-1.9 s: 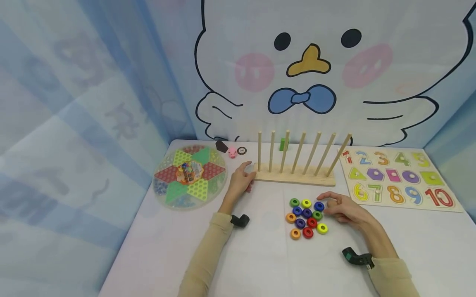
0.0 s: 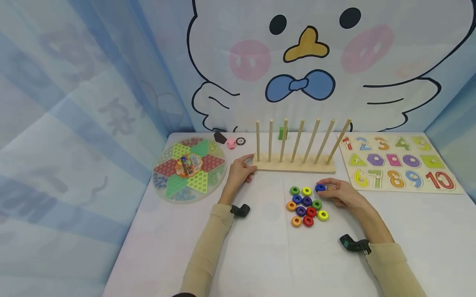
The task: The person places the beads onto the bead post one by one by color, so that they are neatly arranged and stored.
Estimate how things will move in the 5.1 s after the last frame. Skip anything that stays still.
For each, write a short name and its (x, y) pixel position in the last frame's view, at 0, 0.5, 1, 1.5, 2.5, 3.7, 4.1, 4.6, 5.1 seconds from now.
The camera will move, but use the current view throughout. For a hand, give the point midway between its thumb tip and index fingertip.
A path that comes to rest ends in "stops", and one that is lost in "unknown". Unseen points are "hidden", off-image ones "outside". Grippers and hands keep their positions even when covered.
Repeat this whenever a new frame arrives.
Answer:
blue wooden bead: (321, 188) (321, 162) (314, 151) (282, 125) (258, 135) (258, 160) stops
blue wooden bead: (297, 199) (297, 199) (297, 199) (297, 199) (297, 199) (297, 199) (297, 199) (297, 198) (287, 183)
right hand: (318, 188) (317, 163) (311, 151) (280, 127) (257, 124) (296, 198) (297, 198) (296, 197) (286, 183)

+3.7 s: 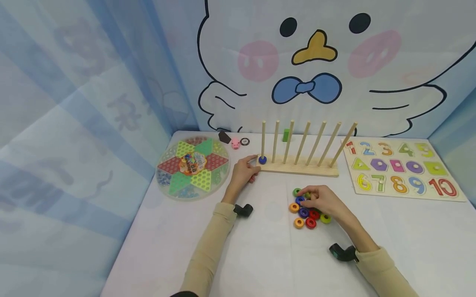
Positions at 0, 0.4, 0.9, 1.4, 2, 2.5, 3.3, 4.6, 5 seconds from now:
blue wooden bead: (300, 200) (300, 200) (300, 199) (291, 184) (271, 126) (265, 122) (262, 157) stops
green wooden bead: (297, 192) (297, 192) (297, 192) (297, 192) (297, 192) (297, 192) (297, 192) (296, 185) (287, 156)
right hand: (300, 199) (300, 200) (300, 199) (291, 184) (272, 128) (265, 122) (293, 163) (297, 183) (287, 157)

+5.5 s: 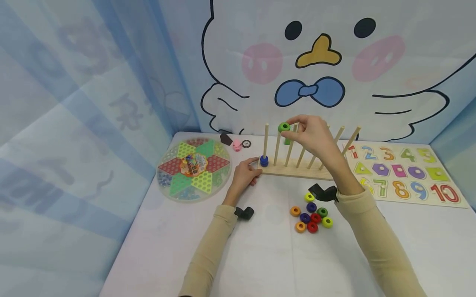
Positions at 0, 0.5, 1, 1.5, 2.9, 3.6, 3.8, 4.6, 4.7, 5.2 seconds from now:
green wooden bead: (284, 128) (282, 123) (275, 164) stops
green wooden bead: (322, 212) (322, 212) (322, 212) (322, 212) (308, 191) (284, 123) (284, 117) (275, 160) stops
right hand: (285, 130) (283, 124) (293, 134) (314, 184) (306, 190) (283, 124) (283, 118) (292, 142) (296, 151) (306, 182)

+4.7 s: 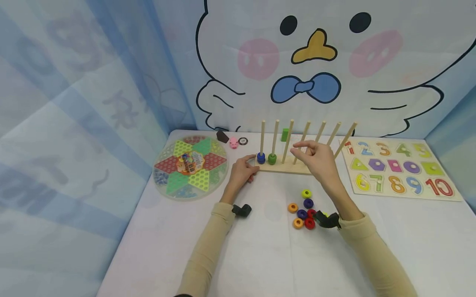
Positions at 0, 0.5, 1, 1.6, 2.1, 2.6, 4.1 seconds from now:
yellow wooden bead: (306, 194) (306, 194) (306, 192) (303, 178) (296, 124) (294, 117) (283, 162)
right hand: (293, 148) (303, 179) (306, 191) (302, 178) (295, 127) (292, 118) (325, 210)

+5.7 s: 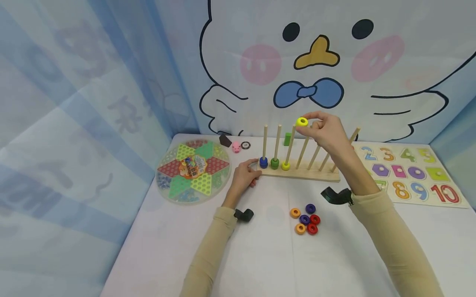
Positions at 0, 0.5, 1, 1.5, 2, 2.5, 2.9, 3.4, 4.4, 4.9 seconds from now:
yellow wooden bead: (302, 122) (297, 123) (291, 140) (286, 162) stops
purple wooden bead: (311, 209) (311, 209) (311, 209) (311, 209) (311, 209) (310, 207) (308, 191) (314, 136) (297, 166) (297, 166)
right hand: (300, 125) (295, 124) (294, 127) (303, 172) (308, 199) (310, 205) (308, 189) (314, 138) (313, 132) (303, 183)

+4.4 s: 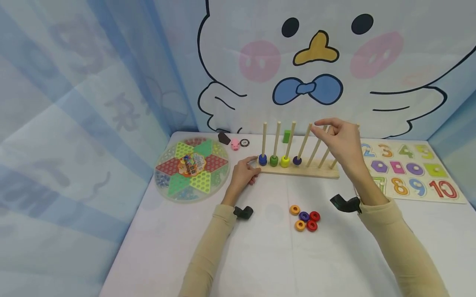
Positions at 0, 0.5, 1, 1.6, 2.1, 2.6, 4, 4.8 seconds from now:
purple wooden bead: (304, 216) (304, 216) (304, 216) (303, 215) (313, 173) (314, 121) (298, 160) (298, 160)
right hand: (313, 129) (303, 181) (306, 211) (303, 214) (313, 174) (315, 122) (309, 172) (296, 206)

